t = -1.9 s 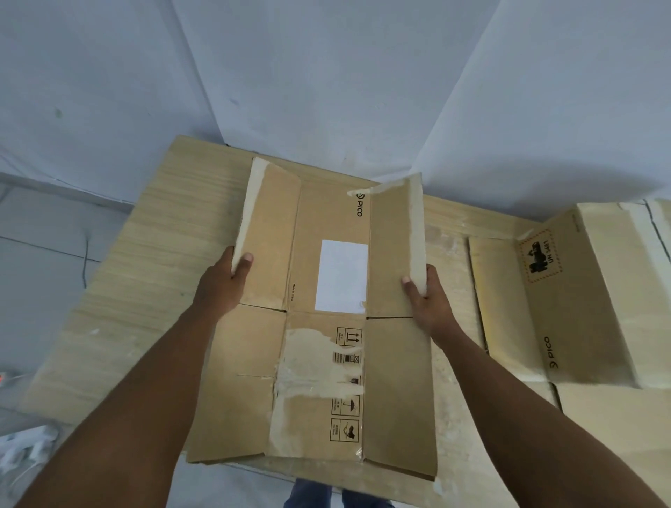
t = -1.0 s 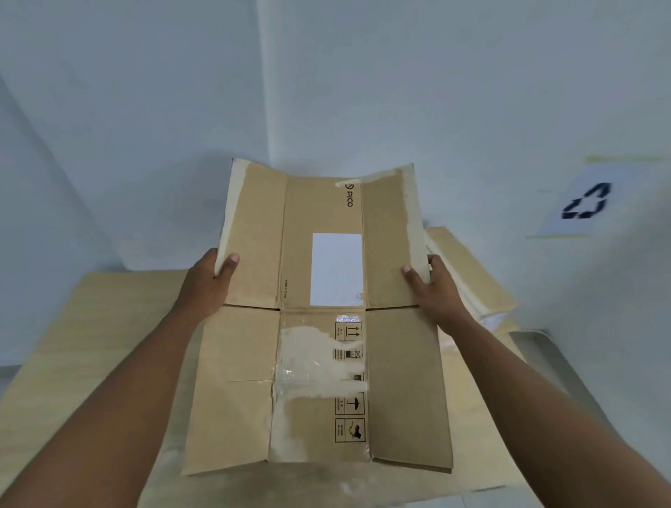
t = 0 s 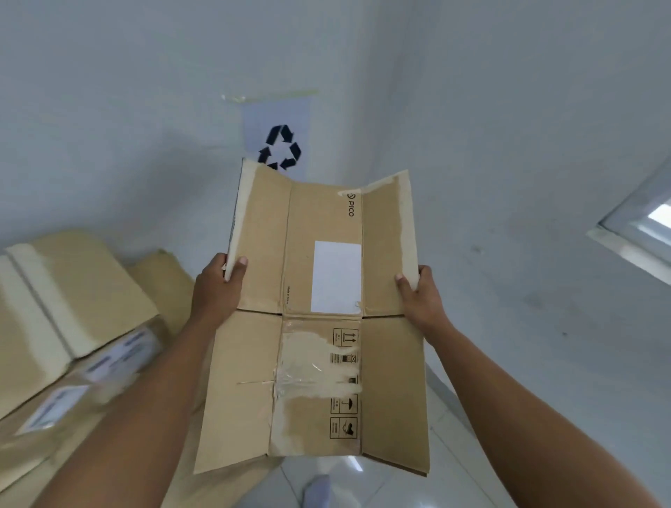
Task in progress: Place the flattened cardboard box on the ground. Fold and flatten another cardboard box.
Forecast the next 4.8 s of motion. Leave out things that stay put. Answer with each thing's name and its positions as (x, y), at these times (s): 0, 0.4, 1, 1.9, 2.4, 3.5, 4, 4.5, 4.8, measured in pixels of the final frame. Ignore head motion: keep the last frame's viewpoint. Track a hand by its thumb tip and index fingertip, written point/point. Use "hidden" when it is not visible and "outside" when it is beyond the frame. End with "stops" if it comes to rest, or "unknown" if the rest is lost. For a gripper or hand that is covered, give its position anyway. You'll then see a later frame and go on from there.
flattened cardboard box with blank white label: (322, 316) (364, 287) (348, 327) (317, 358) stops
left hand: (243, 256)/(238, 274) (295, 259)/(296, 263) (299, 328)/(292, 333) (283, 364)/(274, 366) (289, 363)/(270, 373) (338, 334)/(328, 339) (328, 312)/(315, 322) (155, 432)/(135, 441) (72, 421)/(49, 417)
right hand: (401, 272)/(409, 271) (417, 259)/(421, 252) (371, 296)/(371, 290) (334, 330)/(335, 323) (332, 339)/(339, 328) (349, 326)/(347, 329) (348, 301)/(343, 307) (227, 385)/(221, 371) (132, 352)/(131, 335)

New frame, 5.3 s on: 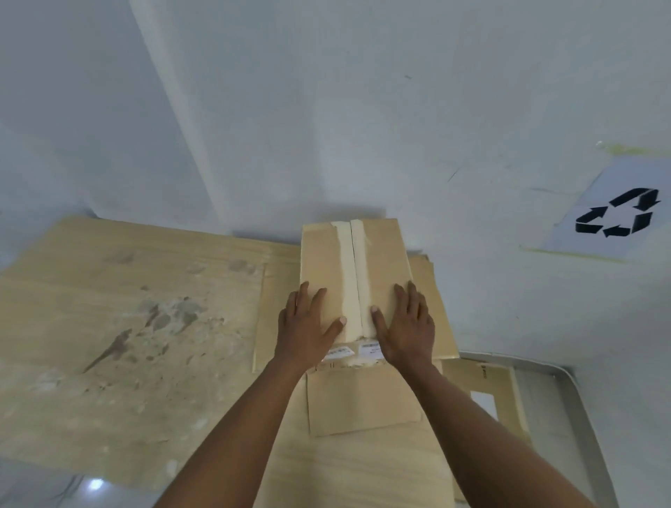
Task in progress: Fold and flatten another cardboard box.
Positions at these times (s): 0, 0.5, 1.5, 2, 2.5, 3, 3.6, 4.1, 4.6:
cardboard box with UN 3481 mark and shipping labels: (354, 304) (370, 306) (358, 294) (358, 302) (342, 333) (344, 352) (352, 347) (338, 356) (327, 327)
left hand: (342, 316)/(322, 288) (364, 296)/(336, 251) (308, 282)/(313, 268) (335, 324)/(334, 318) (292, 393)/(308, 375) (267, 403)/(291, 391) (318, 336)/(314, 322) (277, 275)/(245, 260) (273, 277)/(244, 258)
right hand: (377, 307)/(400, 287) (360, 309)/(398, 282) (452, 282)/(442, 274) (420, 320)/(429, 298) (390, 305)/(388, 299) (372, 304)/(377, 265) (392, 305)/(423, 276) (404, 311)/(465, 324) (451, 269)/(445, 278)

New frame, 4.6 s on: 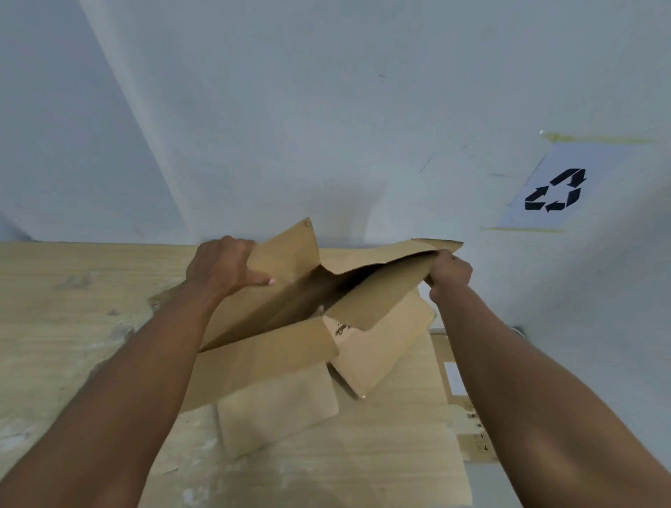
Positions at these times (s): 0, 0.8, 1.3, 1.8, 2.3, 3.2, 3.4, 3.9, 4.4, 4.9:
cardboard box with UN 3481 mark and shipping labels: (315, 325) (297, 336) (300, 331) (312, 329) (321, 294) (266, 332) (263, 353) (266, 362) stops
left hand: (276, 283)/(244, 268) (281, 304)/(255, 275) (297, 313)/(279, 269) (338, 258)/(336, 232) (332, 205)/(332, 191) (198, 270)/(195, 268) (201, 301)/(193, 299) (232, 354)/(215, 319) (264, 425)/(248, 387) (264, 423)/(247, 387)
right hand: (440, 255)/(438, 263) (344, 276)/(334, 235) (339, 242)/(337, 237) (345, 249)/(345, 237) (380, 285)/(412, 306) (357, 281)/(352, 294) (345, 300)/(346, 306) (307, 354)/(331, 319) (273, 423)/(292, 381) (270, 423)/(291, 379)

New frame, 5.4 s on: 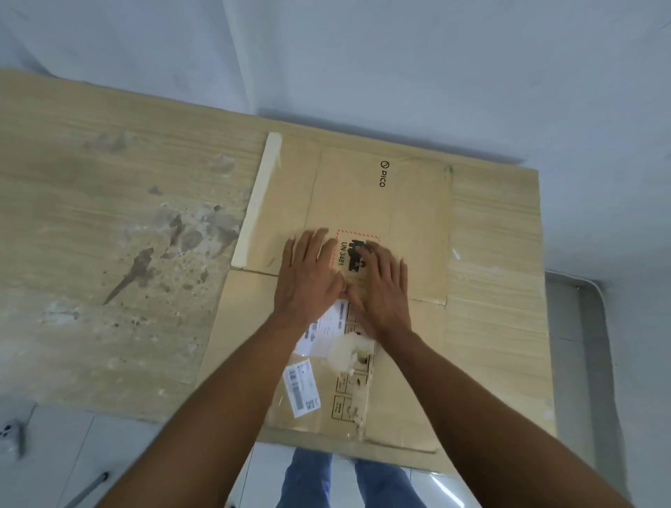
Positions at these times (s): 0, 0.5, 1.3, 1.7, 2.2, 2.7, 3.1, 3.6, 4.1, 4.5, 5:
cardboard box with UN 3481 mark and shipping labels: (341, 288) (341, 286) (339, 286) (338, 288) (339, 290) (343, 294) (412, 321) (622, 429) outside outside outside
left hand: (339, 272)/(331, 241) (348, 223)/(335, 193) (319, 213)/(320, 193) (261, 252)/(240, 241) (261, 238)/(253, 233) (283, 234)/(264, 221) (355, 253)/(339, 230) (541, 335)/(514, 303) outside/(650, 320) outside (630, 337)/(608, 322)
right hand: (348, 278)/(360, 251) (358, 230)/(372, 203) (384, 242)/(389, 220) (422, 290)/(443, 280) (424, 281)/(435, 275) (435, 269)/(443, 257) (517, 294)/(523, 280) outside outside outside outside

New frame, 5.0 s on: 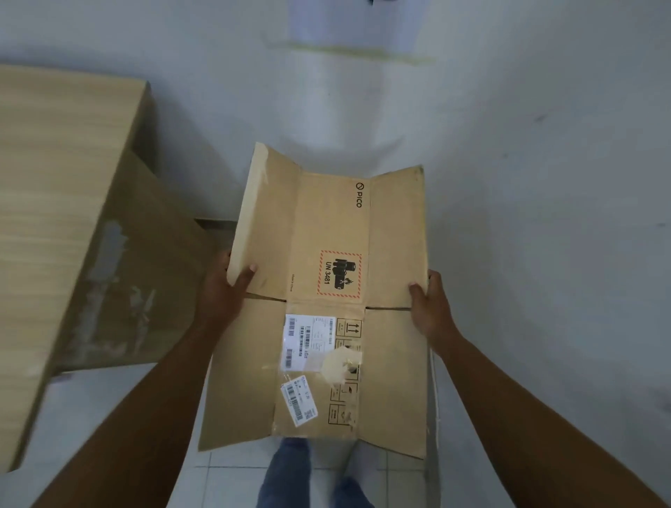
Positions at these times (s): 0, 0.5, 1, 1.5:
left hand: (253, 263)/(242, 250) (276, 292)/(267, 284) (283, 289)/(274, 286) (283, 288)/(271, 285)
right hand: (414, 283)/(418, 276) (370, 300)/(374, 292) (364, 294)/(369, 287) (365, 296)/(374, 294)

